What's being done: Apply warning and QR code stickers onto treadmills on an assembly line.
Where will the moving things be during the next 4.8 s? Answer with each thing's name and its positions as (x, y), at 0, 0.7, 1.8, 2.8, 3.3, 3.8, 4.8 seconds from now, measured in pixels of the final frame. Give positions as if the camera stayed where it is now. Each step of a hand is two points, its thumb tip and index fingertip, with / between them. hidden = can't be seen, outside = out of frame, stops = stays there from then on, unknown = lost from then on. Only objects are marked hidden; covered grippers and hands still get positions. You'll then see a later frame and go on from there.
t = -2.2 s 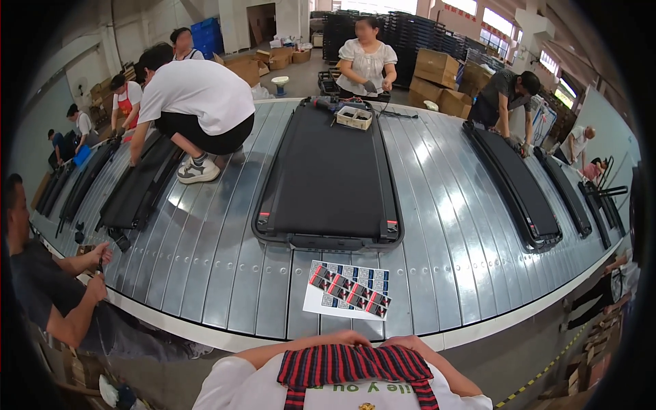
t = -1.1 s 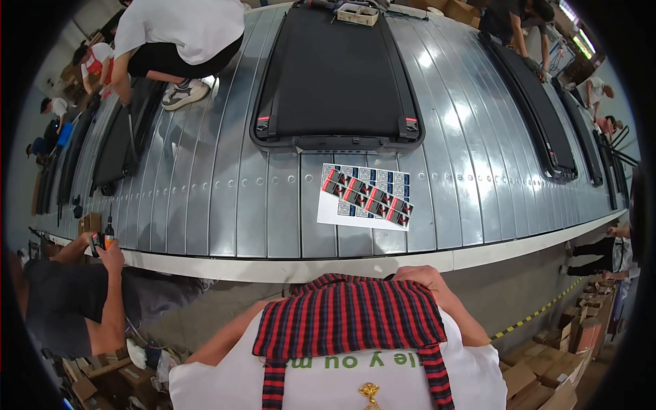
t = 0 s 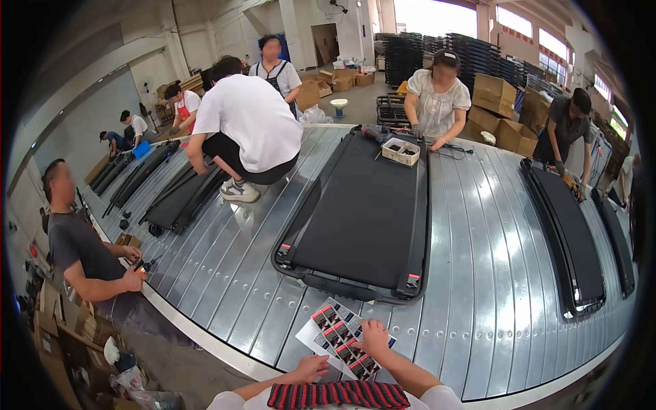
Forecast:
warning and QR code sticker sheets: (342, 339) (326, 341) (369, 353) (384, 350) (361, 345) (355, 352) (327, 350)
red and black warning sticker: hidden hidden (346, 309) (379, 329) (367, 324) (361, 332) hidden
red and black warning sticker: hidden hidden (369, 318) (404, 330) (391, 319) hidden hidden
left hand: (327, 358)/(327, 360) (317, 345)/(315, 340) (339, 329)/(347, 315) (374, 322)/(379, 314) (352, 315)/(361, 309) (346, 326)/(354, 319) (329, 333)/(333, 326)
right hand: (354, 346)/(363, 323) (340, 357)/(347, 351) (407, 349)/(402, 338) (404, 337)/(404, 328) (390, 329)/(395, 312) (387, 325)/(389, 317) (345, 331)/(343, 329)

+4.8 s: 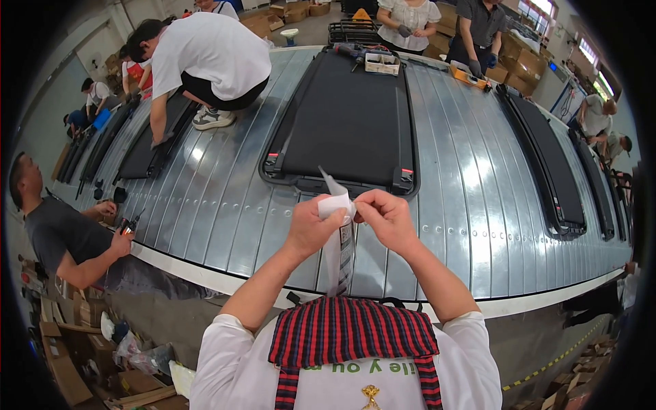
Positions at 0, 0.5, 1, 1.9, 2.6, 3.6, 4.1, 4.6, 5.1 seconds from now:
warning and QR code sticker sheets: (339, 238) (335, 234) (328, 203) (293, 216) (377, 249) (376, 205) stops
red and black warning sticker: hidden hidden (293, 204) (311, 152) (420, 185) (403, 172) stops
red and black warning sticker: hidden (341, 191) (331, 180) hidden hidden hidden hidden hidden hidden
left hand: (341, 213)/(342, 207) (324, 209)/(322, 200) (312, 188)/(317, 182) (304, 211)/(302, 206) (363, 242)/(362, 235) (384, 185)/(386, 184) stops
right hand: (357, 209)/(354, 209) (336, 205)/(333, 206) (299, 229)/(292, 221) (324, 200)/(310, 157) (429, 205)/(431, 196) (409, 169)/(412, 172) stops

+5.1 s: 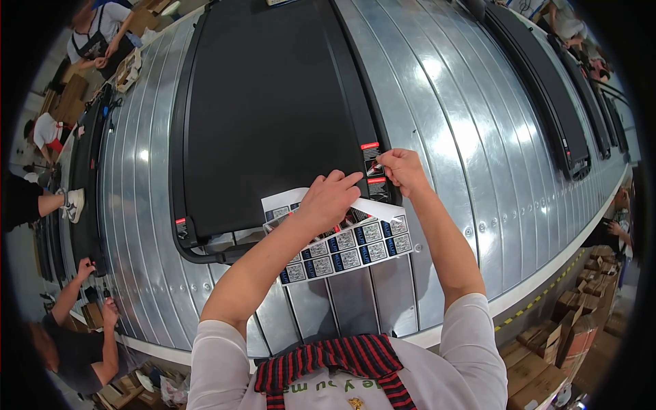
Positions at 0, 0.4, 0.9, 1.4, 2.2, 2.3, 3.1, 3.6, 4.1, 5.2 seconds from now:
warning and QR code sticker sheets: (339, 238) (338, 238) (337, 239) (338, 238) (339, 240) (342, 240) (236, 318) (183, 381) (171, 395) (219, 381)
blue and white QR code sticker: hidden hidden hidden hidden hidden hidden (227, 287) hidden hidden (192, 372)
red and black warning sticker: hidden hidden hidden hidden hidden hidden (188, 293) (155, 360) (152, 379) (180, 353)
left hand: (344, 204)/(350, 198) (343, 209)/(350, 202) (342, 205)/(351, 198) (346, 203)/(351, 198) (349, 202)/(352, 197) (356, 202)/(357, 197) (199, 315)/(203, 295) (162, 377)/(161, 355) (158, 387)/(160, 368) (195, 357)/(202, 344)
right hand: (379, 157)/(381, 163) (379, 158)/(381, 162) (380, 157)/(383, 163) (381, 158)/(382, 162) (375, 161)/(406, 131) (373, 159)/(411, 125) (248, 307)/(242, 294) (178, 372)/(168, 367) (165, 397)/(164, 392) (210, 387)/(201, 389)

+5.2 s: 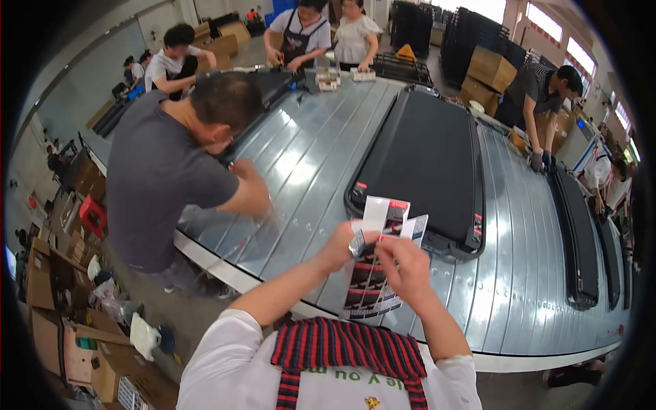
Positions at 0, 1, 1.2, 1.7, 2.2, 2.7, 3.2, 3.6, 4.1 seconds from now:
warning and QR code sticker sheets: (376, 261) (347, 252) (351, 255) (336, 256) (335, 262) (340, 259) (324, 216) (333, 207) (332, 207)
blue and white QR code sticker: (358, 244) (322, 234) (342, 227) (390, 209) (382, 223) (410, 218) (373, 181) (370, 181) hidden
red and black warning sticker: (397, 213) (386, 229) (386, 228) (348, 239) (341, 243) hidden hidden hidden hidden
left hand: (378, 234)/(382, 234) (366, 240)/(368, 237) (362, 237)/(366, 237) (327, 239)/(335, 236) (325, 243)/(332, 232) (332, 241)/(337, 241) (330, 210)/(335, 210) (345, 199)/(348, 200) (347, 201)/(350, 202)
right hand: (380, 253)/(383, 245) (347, 250)/(347, 245) (350, 261)/(351, 255) (364, 254)/(394, 231) (363, 251)/(381, 240) (406, 243)/(411, 239) (381, 193)/(381, 196) (377, 193)/(378, 196) unknown

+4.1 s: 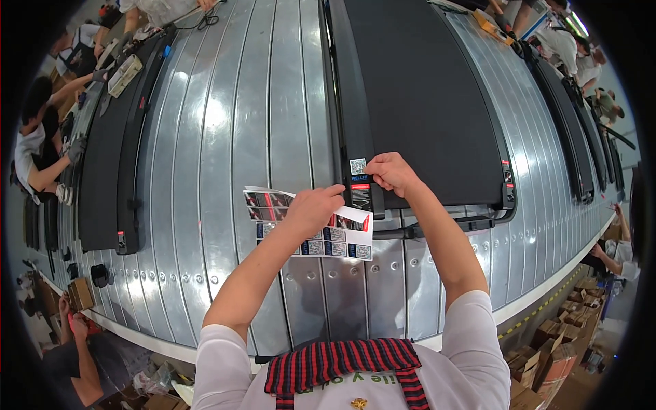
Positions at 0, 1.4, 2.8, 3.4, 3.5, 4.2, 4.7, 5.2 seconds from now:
warning and QR code sticker sheets: (316, 230) (317, 224) (247, 319) (243, 339) (234, 329) (307, 356) (291, 363) (213, 362)
blue and white QR code sticker: hidden (358, 169) (347, 154) stops
red and black warning sticker: hidden hidden (193, 283) (221, 320) (213, 316) (293, 352) (287, 364) (218, 355)
left hand: (332, 209)/(336, 207) (337, 204)/(340, 202) (200, 308)/(200, 284) (210, 330)/(208, 305) (190, 311)/(188, 290) (247, 348)/(247, 322) (244, 372)/(237, 348) (194, 361)/(198, 341)

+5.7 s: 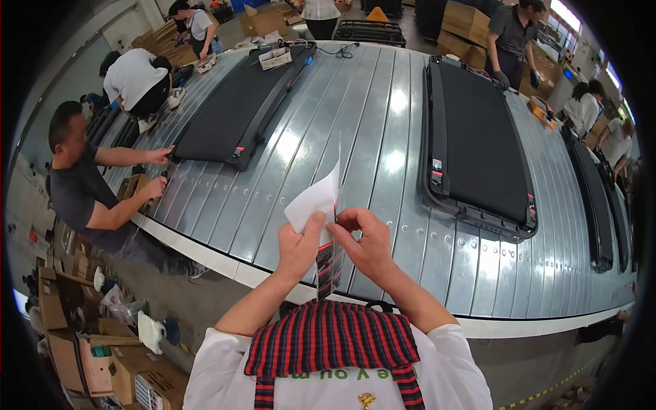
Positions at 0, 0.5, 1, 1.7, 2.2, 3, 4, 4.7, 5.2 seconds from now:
warning and QR code sticker sheets: (324, 228) (300, 223) (320, 218) (306, 221) (294, 211) (277, 218) (261, 237) (257, 236) (234, 232)
red and black warning sticker: (338, 205) (329, 195) (319, 185) (349, 159) (369, 142) (331, 158) (256, 197) (293, 186) (315, 180)
left hand: (320, 213)/(324, 210) (303, 213)/(309, 211) (300, 196)/(304, 199) (306, 209)/(310, 204) (273, 200)/(277, 192) (253, 196)/(256, 196) (250, 239)/(256, 230) (237, 233)/(240, 223) (213, 231)/(215, 223)
right hand: (332, 228)/(342, 218) (321, 223)/(321, 217) (335, 196)/(335, 188) (303, 228)/(299, 224) (340, 195)/(367, 156) (316, 209)/(334, 173) (281, 233)/(260, 204) (300, 226)/(289, 201) (307, 205)/(317, 190)

